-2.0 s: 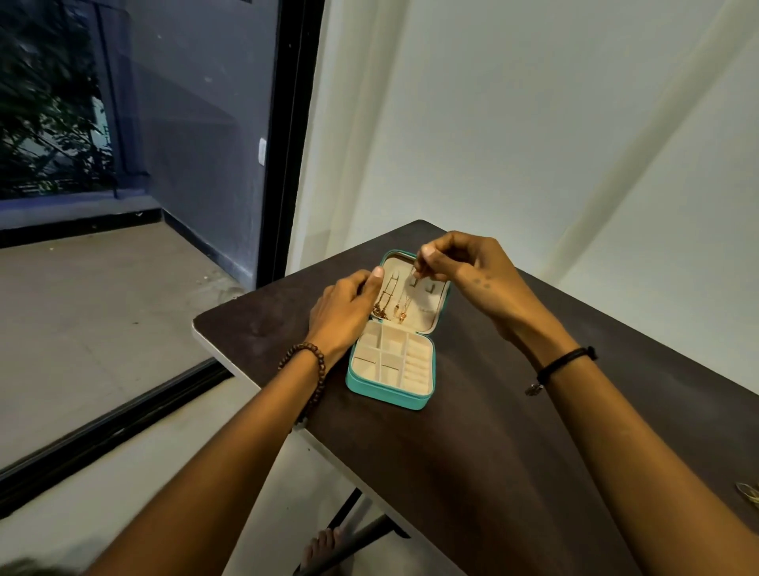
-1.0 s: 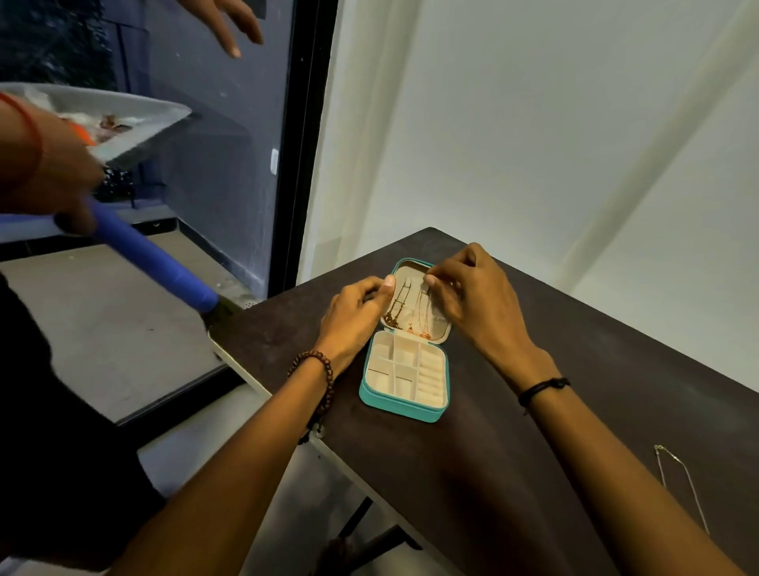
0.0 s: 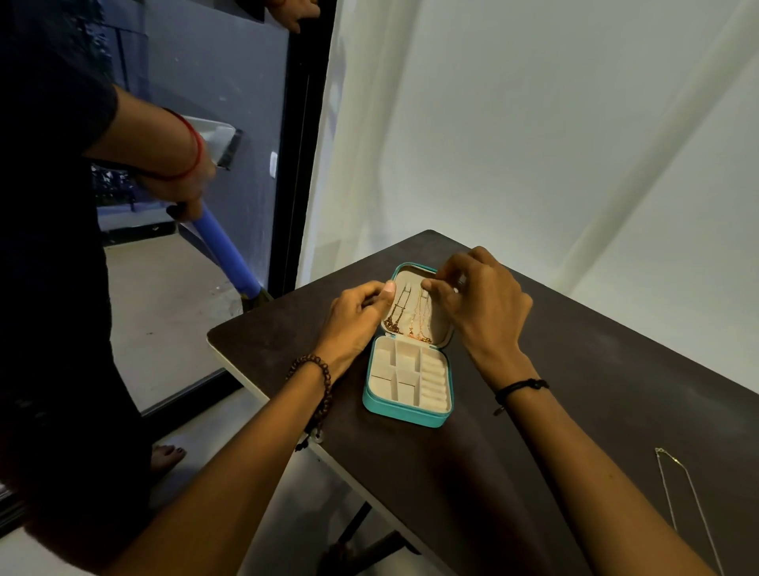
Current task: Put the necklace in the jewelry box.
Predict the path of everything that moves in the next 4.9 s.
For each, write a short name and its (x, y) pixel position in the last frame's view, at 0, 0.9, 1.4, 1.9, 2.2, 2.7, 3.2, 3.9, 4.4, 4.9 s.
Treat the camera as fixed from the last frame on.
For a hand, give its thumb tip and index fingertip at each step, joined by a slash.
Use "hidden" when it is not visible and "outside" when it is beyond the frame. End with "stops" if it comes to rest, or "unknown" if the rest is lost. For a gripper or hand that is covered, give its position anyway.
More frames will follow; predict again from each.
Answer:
thin rose-gold necklace: (421, 317) (426, 318) (427, 320) (421, 333) (420, 337) (420, 335) stops
left hand: (393, 282)/(402, 293) (397, 285)/(405, 294) (400, 286)/(407, 294) (403, 283)/(407, 300) (403, 283)/(406, 298) (403, 282)/(406, 296) (409, 308)/(409, 296) (409, 306)/(405, 297) stops
right hand: (427, 277)/(441, 280) (433, 280)/(453, 272) (439, 282)/(453, 274) (406, 309)/(406, 298) (409, 303)/(414, 295) (415, 298)/(426, 294) (414, 293)/(432, 290) (410, 302)/(408, 290) (410, 296)/(415, 287) (401, 298)/(418, 294)

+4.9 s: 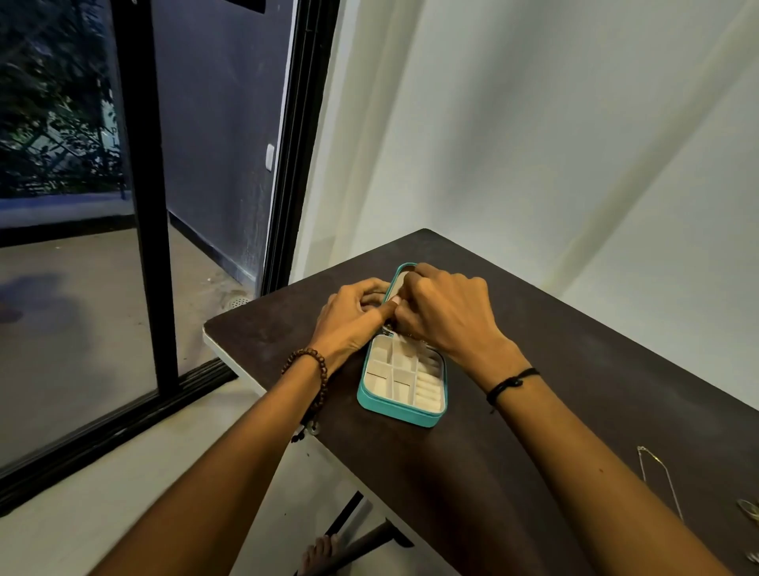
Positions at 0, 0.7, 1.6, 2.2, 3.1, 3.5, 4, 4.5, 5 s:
gold necklace with heart pendant: (662, 485) (662, 485) (662, 485) (662, 485) (662, 485) (662, 485) (662, 485) (697, 540) (719, 575)
left hand: (400, 299)/(397, 293) (400, 295)/(396, 291) (395, 294)/(402, 290) (405, 290)/(401, 293) (400, 297)/(399, 289) (387, 303)/(366, 284) (403, 334)/(390, 310) (588, 407)/(596, 410) (672, 449)/(643, 425)
right hand: (398, 294)/(414, 290) (397, 289)/(410, 288) (409, 284)/(430, 281) (410, 278)/(430, 282) (408, 309)/(416, 306) (403, 358)/(415, 355) (436, 376)/(443, 376) (598, 435)/(604, 435) (671, 460)/(674, 464)

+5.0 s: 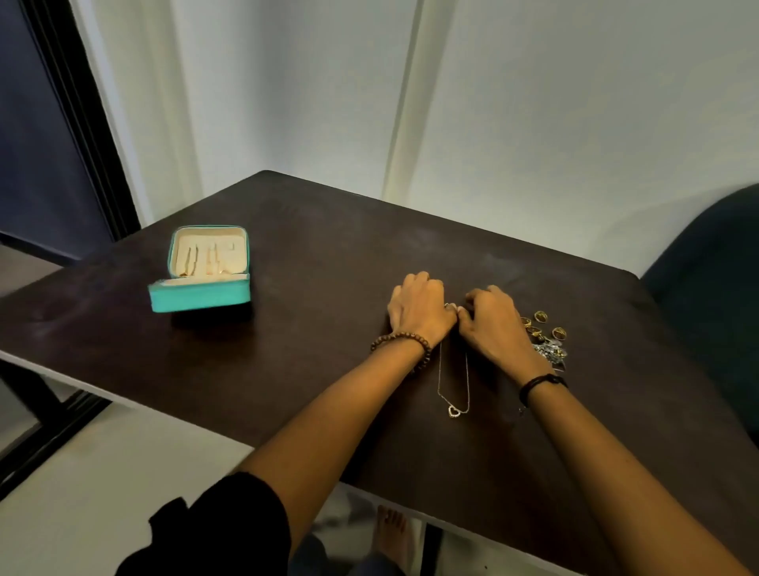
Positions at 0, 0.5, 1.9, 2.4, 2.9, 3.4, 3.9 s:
gold necklace with heart pendant: (453, 371) (454, 370) (485, 311) (480, 354) (491, 361) (485, 361) (477, 369)
left hand: (455, 297)/(440, 287) (445, 299)/(440, 301) (467, 203)/(475, 197) (472, 260)/(479, 266) (498, 248)/(508, 323) (508, 261)/(512, 301) (511, 267)/(497, 301)
right hand: (461, 307)/(469, 309) (460, 316)/(470, 308) (512, 330)/(501, 342) (489, 308)/(475, 308) (506, 283)/(496, 290) (516, 286)/(475, 305) (507, 303)/(484, 329)

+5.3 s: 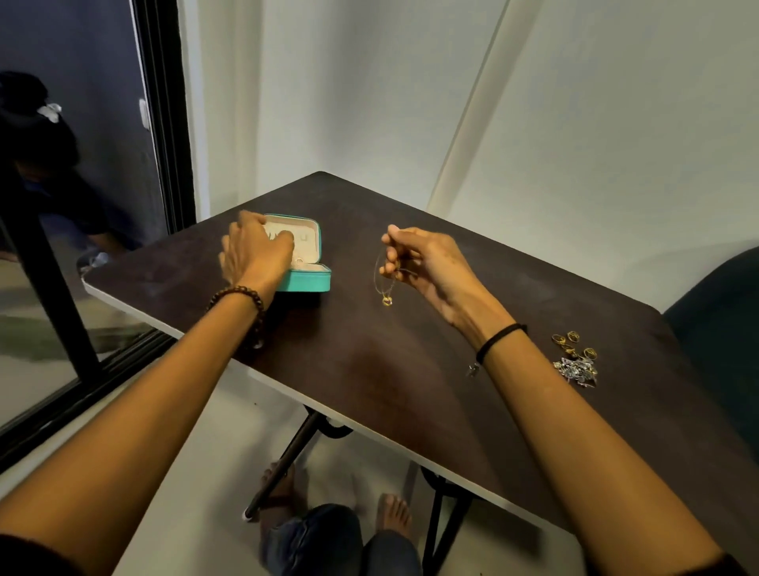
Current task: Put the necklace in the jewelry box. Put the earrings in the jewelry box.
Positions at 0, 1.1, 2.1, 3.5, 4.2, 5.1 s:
gold necklace with heart pendant: (385, 280) (357, 252) (366, 263) stops
left hand: (284, 234)/(262, 222) (306, 245)/(298, 230) (315, 250)/(309, 231) (316, 250)/(308, 232) (330, 280)/(339, 277) (529, 345)/(541, 342)
right hand: (389, 232)/(382, 244) (363, 208)/(352, 219) (372, 231)/(377, 229) (369, 252)/(372, 249) (355, 306)/(362, 308) (541, 353)/(540, 351)

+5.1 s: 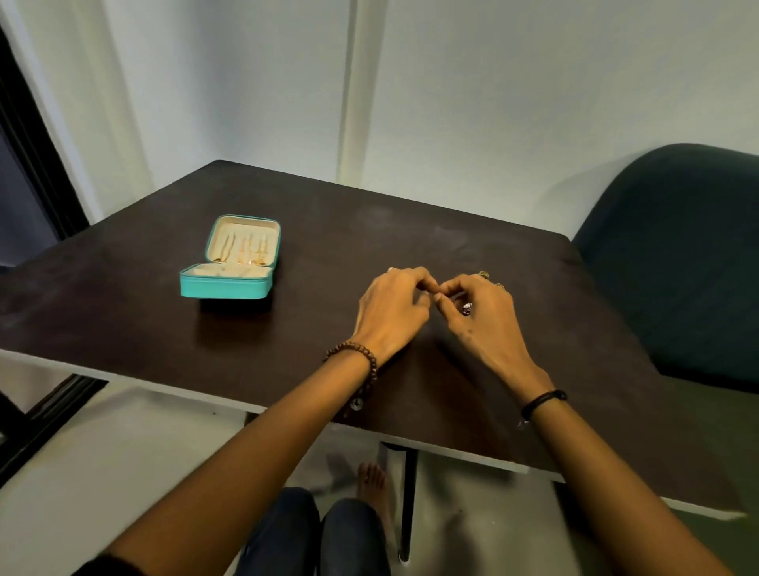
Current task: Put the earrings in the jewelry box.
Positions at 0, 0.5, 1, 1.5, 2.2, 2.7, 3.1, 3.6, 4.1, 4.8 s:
gold hoop earring: (498, 288) (498, 288) (494, 289) (496, 280) (443, 266) (319, 266) (263, 272) (237, 287) (242, 290) (248, 277)
left hand: (425, 292)/(437, 286) (485, 286)/(478, 261) (488, 283)/(487, 278) (494, 283)/(493, 271) (436, 260)/(441, 248) (258, 277)/(239, 270) (252, 296)/(219, 271) (249, 294)/(217, 271) (249, 297)/(219, 275) (347, 310)/(335, 276)
right hand: (440, 296)/(440, 295) (505, 282)/(515, 274) (498, 286)/(496, 285) (501, 276)/(502, 273) (449, 270)/(455, 265) (322, 267)/(328, 262) (268, 275)/(272, 268) (242, 286)/(242, 278) (253, 288)/(238, 283) (366, 291)/(352, 287)

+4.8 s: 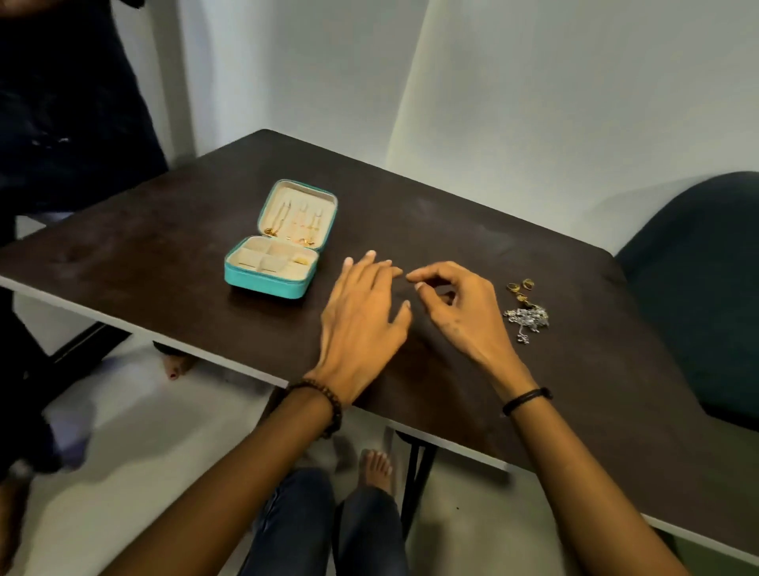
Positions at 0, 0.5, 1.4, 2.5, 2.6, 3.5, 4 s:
gold hoop earring: (528, 284) (528, 284) (532, 270) (444, 256) (421, 250) (303, 263) (294, 271)
left hand: (405, 301)/(395, 265) (515, 284)/(506, 272) (534, 268)/(532, 264) (430, 258)/(438, 241) (399, 240)/(407, 227) (282, 264)/(248, 234) (282, 264)/(244, 232)
right hand: (424, 284)/(410, 278) (546, 284)/(547, 275) (532, 271)/(539, 273) (449, 260)/(449, 252) (427, 255)/(427, 249) (314, 261)/(313, 250) (304, 270)/(298, 259)

